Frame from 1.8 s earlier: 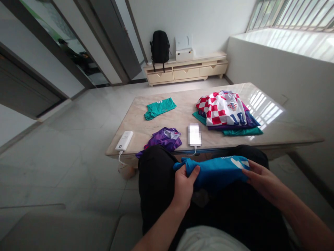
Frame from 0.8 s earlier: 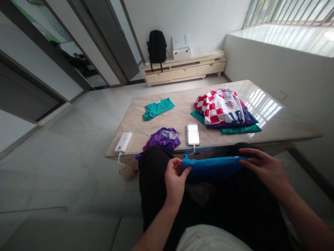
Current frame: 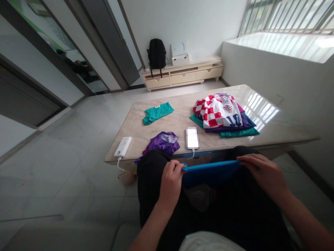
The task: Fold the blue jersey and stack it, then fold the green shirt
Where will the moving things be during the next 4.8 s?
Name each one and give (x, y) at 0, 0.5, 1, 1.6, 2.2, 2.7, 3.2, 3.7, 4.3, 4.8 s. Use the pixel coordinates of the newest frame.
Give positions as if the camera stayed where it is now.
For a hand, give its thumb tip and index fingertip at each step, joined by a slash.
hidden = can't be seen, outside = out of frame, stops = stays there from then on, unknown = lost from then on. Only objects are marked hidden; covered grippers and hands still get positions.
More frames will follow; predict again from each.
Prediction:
blue jersey: (210, 174) (207, 163) (228, 60) (218, 111) stops
green shirt: (158, 113) (158, 113) (158, 113) (158, 113) (158, 113) (158, 113) (160, 112) (161, 115) (165, 120) (170, 125)
left hand: (183, 168)/(185, 168) (179, 149)/(180, 149) (199, 38)/(198, 39) (207, 125)/(207, 125) (171, 119)/(169, 114) (165, 115)/(160, 112) (162, 113)/(160, 114) (165, 116)/(162, 112) (164, 116)/(163, 119) (156, 113)/(167, 113)
right hand: (242, 162)/(238, 158) (253, 148)/(246, 147) outside (244, 124)/(240, 127) (223, 119)/(224, 111) (220, 120)/(221, 113) (221, 120)/(221, 113) (221, 120)/(221, 113) (200, 136)/(196, 136) (197, 141)/(194, 138)

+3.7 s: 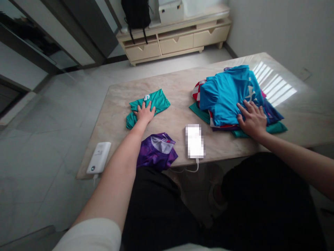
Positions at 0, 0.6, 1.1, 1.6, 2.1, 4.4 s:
green shirt: (149, 106) (155, 119) (162, 138) (157, 143) (150, 148) (152, 142)
left hand: (154, 107)/(150, 102) (152, 114)/(150, 117) (132, 121)/(155, 116) unknown
right hand: (237, 115)/(237, 104) (210, 149)/(203, 144) (205, 153)/(198, 145) (207, 147)/(200, 140) (205, 150)/(199, 144) (206, 151)/(200, 146)

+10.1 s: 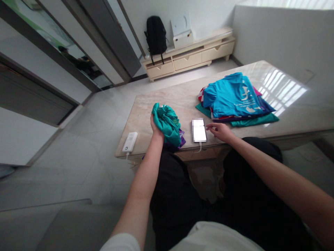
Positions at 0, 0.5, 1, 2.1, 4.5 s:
green shirt: (167, 123) (167, 124) (186, 142) (211, 192) (255, 198)
left hand: (153, 111)/(162, 106) (153, 111)/(162, 106) (174, 129)/(187, 126) (199, 175)/(207, 182) (191, 193)/(198, 192)
right hand: (210, 129)/(206, 128) (210, 129)/(206, 128) (212, 138)/(203, 136) (207, 200)/(201, 198) unknown

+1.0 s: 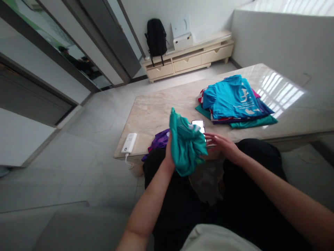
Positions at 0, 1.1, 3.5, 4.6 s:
green shirt: (186, 143) (211, 194) (256, 201) (259, 196)
left hand: (174, 130)/(186, 128) (199, 176)/(207, 184) (191, 195)/(198, 194) (201, 193)/(200, 192)
right hand: (212, 140)/(203, 137) (207, 202)/(201, 201) unknown

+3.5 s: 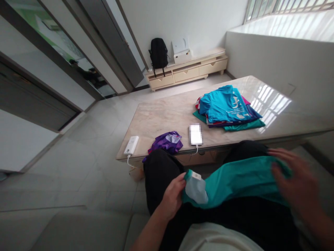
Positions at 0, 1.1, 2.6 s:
left hand: (186, 179)/(193, 181) (195, 178)/(195, 180) (185, 172)/(181, 174)

